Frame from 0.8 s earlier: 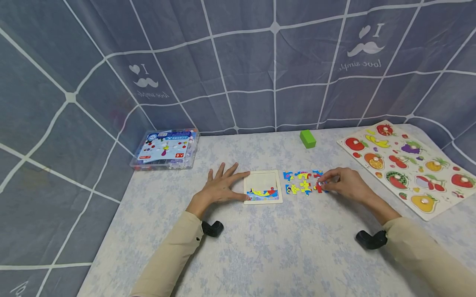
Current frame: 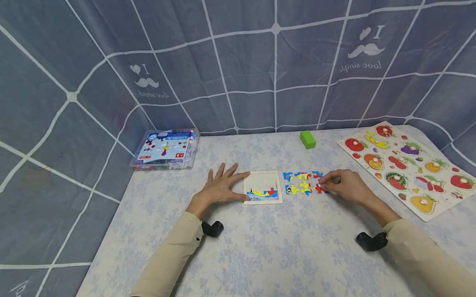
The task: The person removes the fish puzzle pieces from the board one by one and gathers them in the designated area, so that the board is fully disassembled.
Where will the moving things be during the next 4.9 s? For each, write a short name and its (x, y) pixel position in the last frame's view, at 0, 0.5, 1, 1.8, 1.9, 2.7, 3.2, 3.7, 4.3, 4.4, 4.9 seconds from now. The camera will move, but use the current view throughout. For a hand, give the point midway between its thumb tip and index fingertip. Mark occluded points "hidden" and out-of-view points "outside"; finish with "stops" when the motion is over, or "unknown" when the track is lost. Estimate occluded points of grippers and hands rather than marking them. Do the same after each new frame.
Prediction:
blue corner puzzle piece with yellow patch: (251, 196) (251, 196) (251, 196) (252, 196) (252, 196) (256, 194) (286, 197) (293, 203) stops
right hand: (319, 186) (297, 181) (258, 189) (252, 194) (252, 194) (255, 188) (285, 193) (293, 200) (292, 201) (293, 202) (290, 195)

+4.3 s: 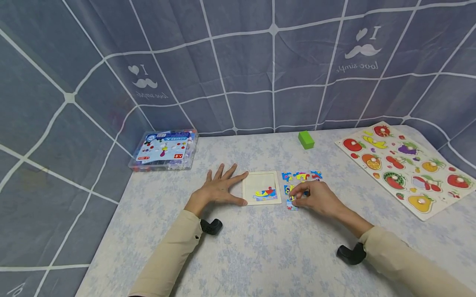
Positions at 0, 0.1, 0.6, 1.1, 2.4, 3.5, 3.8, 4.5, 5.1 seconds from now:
yellow and blue puzzle piece: (260, 196) (260, 196) (260, 196) (260, 196) (261, 194) (308, 204) (308, 205) (307, 206) hidden
right hand: (291, 201) (291, 202) (288, 196) (264, 192) (263, 192) (309, 202) (309, 202) (299, 196) (268, 190)

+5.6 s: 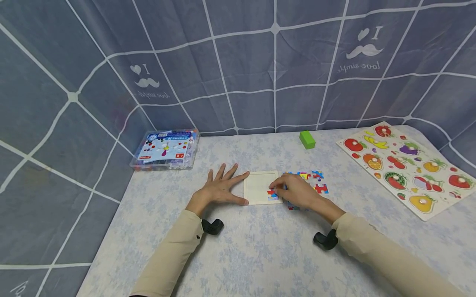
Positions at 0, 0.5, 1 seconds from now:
blue corner puzzle piece with red tab: (273, 194) (273, 193) (284, 196)
right hand: (271, 190) (272, 192) (284, 194)

